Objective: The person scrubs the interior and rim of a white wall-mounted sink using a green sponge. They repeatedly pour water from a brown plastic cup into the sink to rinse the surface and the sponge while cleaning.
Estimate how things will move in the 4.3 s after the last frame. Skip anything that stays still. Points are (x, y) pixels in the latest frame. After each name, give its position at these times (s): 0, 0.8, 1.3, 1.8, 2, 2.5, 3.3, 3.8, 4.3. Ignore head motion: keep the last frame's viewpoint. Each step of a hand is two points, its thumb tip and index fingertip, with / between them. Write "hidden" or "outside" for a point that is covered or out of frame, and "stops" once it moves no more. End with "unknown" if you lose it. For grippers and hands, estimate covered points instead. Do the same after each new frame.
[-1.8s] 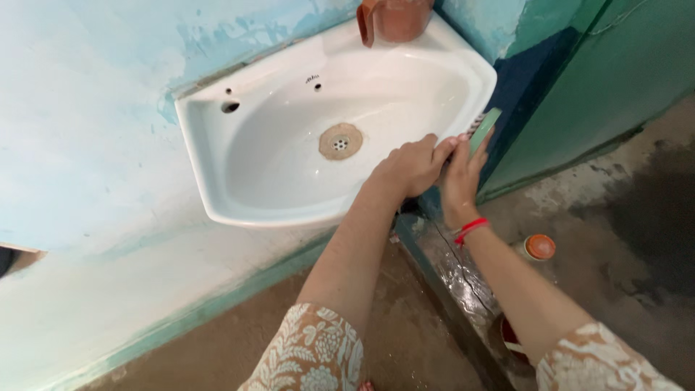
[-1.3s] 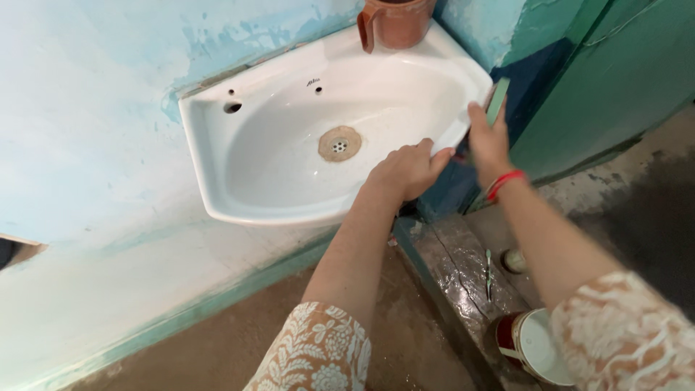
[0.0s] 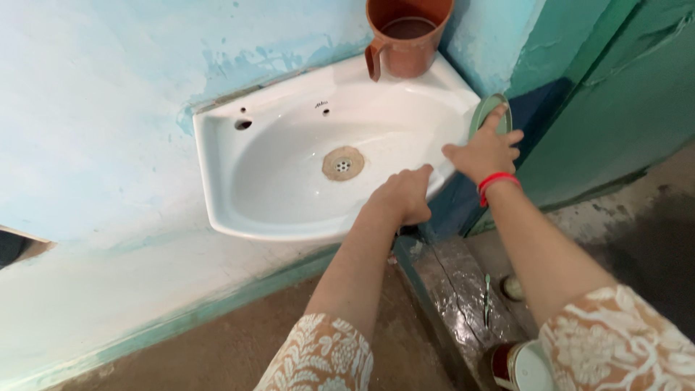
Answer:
green oval scrub brush: (490, 117) (478, 126) (494, 115) (490, 131) (465, 145) (377, 195) (213, 144) (225, 141) (234, 155)
left hand: (417, 207)/(426, 178) (419, 204)/(427, 179) (419, 210)/(425, 179) (419, 208)/(425, 182) (427, 203)/(426, 183) (330, 239)/(353, 215) (162, 189)/(170, 156) (183, 171)/(190, 151) (197, 155)/(206, 140)
right hand: (445, 151)/(510, 103) (439, 158)/(495, 108) (449, 146)/(512, 99) (443, 153)/(511, 115) (435, 170)/(478, 130) (346, 213)/(377, 171) (222, 159)/(221, 148) (228, 166)/(235, 160) (237, 179)/(240, 177)

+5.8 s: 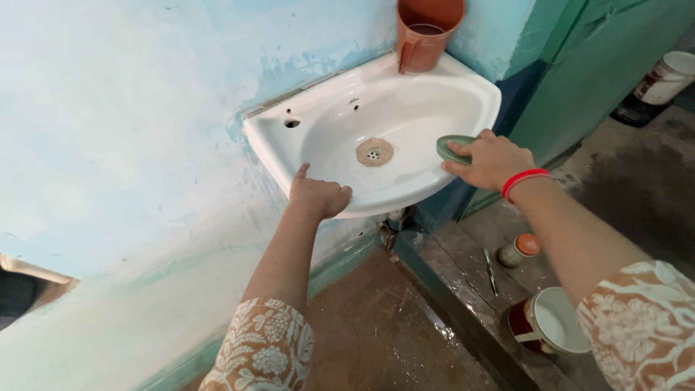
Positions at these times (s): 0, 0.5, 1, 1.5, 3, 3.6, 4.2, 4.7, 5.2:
green oval scrub brush: (458, 150) (458, 160) (433, 170) (469, 147) (478, 95) (465, 93) (411, 166) (353, 199) (349, 195)
left hand: (342, 188)/(332, 204) (351, 190)/(340, 196) (373, 178)/(340, 184) (440, 173)/(409, 188) (447, 145)/(433, 149) (451, 143)/(427, 154) (376, 192)/(352, 198) (339, 168)/(321, 151) (342, 162)/(324, 149)
right hand: (439, 169)/(443, 151) (438, 177)/(444, 158) (417, 187)/(423, 168) (455, 162)/(456, 142) (467, 113)/(465, 90) (459, 117)/(454, 87) (412, 176)/(409, 171) (348, 198)/(342, 199) (347, 200)/(334, 200)

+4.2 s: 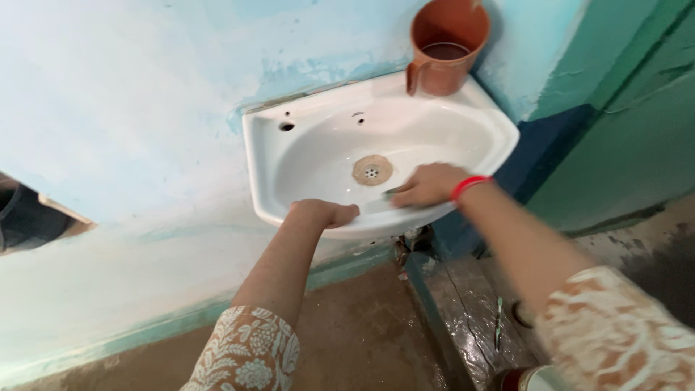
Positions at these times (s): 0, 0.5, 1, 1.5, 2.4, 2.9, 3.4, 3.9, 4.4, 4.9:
green oval scrub brush: (397, 194) (337, 212) (337, 207) (347, 204) (441, 166) (432, 174) (360, 207) (327, 206) (327, 201) (335, 202)
left hand: (356, 213)/(337, 211) (324, 180)/(316, 158) (330, 174)/(320, 156) (331, 171)/(322, 156) (329, 171)/(318, 158) (329, 173)/(318, 162) (322, 173)/(310, 155) (313, 159)/(301, 129) (306, 159)/(312, 123) (315, 160)/(314, 122)
right hand: (392, 206)/(398, 198) (329, 211)/(330, 209) (330, 212)/(324, 208) (341, 216)/(340, 208) (426, 187)/(428, 165) (423, 186)/(425, 180) (357, 207)/(362, 208) (329, 209)/(324, 201) (322, 214)/(327, 193) (326, 214)/(335, 190)

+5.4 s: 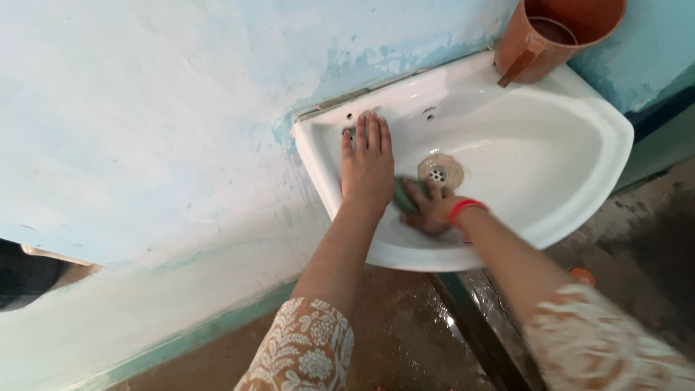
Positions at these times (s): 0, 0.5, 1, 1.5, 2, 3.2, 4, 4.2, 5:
green oval scrub brush: (409, 197) (408, 203) (501, 196) (463, 171) (442, 151) (433, 206) (481, 208) (530, 182) (459, 223)
left hand: (381, 166)/(377, 121) (382, 160)/(379, 116) (375, 163)/(379, 118) (370, 164)/(377, 120) (396, 149)/(386, 113) (395, 209)/(380, 182) (397, 226)/(402, 206) (407, 229)/(409, 222) (428, 195)/(412, 202)
right hand: (395, 218)/(403, 180) (393, 229)/(399, 190) (499, 219)/(491, 190) (462, 198)/(447, 158) (446, 181)/(427, 146) (433, 230)/(420, 203) (481, 222)/(485, 210) (531, 190)/(537, 186) (456, 237)/(466, 233)

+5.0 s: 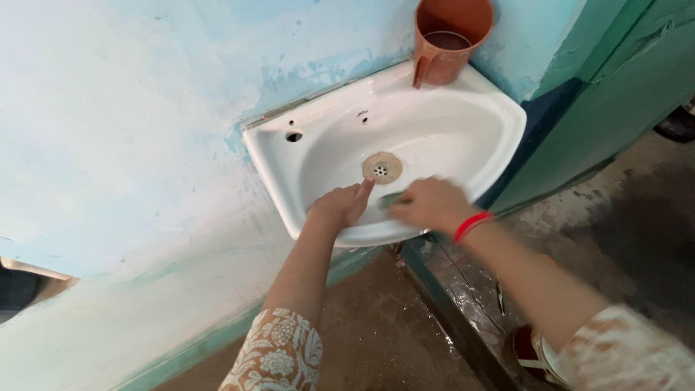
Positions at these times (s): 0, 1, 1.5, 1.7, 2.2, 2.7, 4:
green oval scrub brush: (395, 202) (451, 180) (450, 182) (516, 133) (496, 137) (487, 136) (524, 134)
left hand: (367, 181)/(361, 193) (409, 202)/(385, 211) (403, 204)/(386, 216) (401, 206)/(388, 221) (409, 205)/(388, 225) (430, 229)/(391, 225) (432, 235)/(414, 212)
right hand: (392, 213)/(405, 211) (456, 204)/(452, 183) (452, 203)/(447, 193) (505, 154)/(508, 139) (494, 157)/(497, 147) (480, 158)/(482, 137) (487, 150)/(547, 131)

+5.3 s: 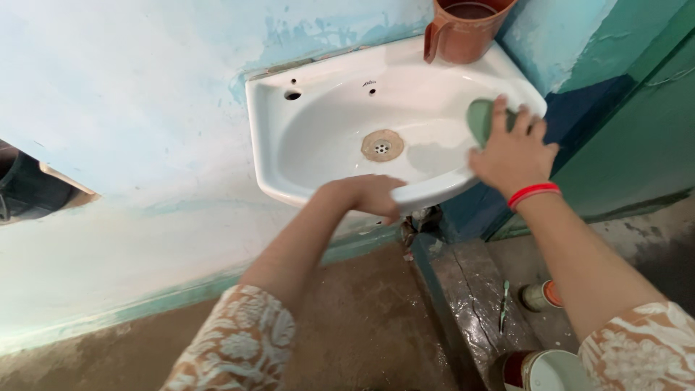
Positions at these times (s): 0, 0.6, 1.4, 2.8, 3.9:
green oval scrub brush: (490, 122) (317, 200) (281, 199) (260, 123) (312, 92)
left hand: (388, 225)/(407, 197) (300, 169)/(293, 137) (302, 160)/(277, 162) (250, 114)/(272, 127) (276, 97)/(269, 105)
right hand: (472, 152)/(504, 95) (311, 225)/(309, 174) (295, 215)/(271, 205) (252, 145)/(260, 112) (312, 108)/(306, 86)

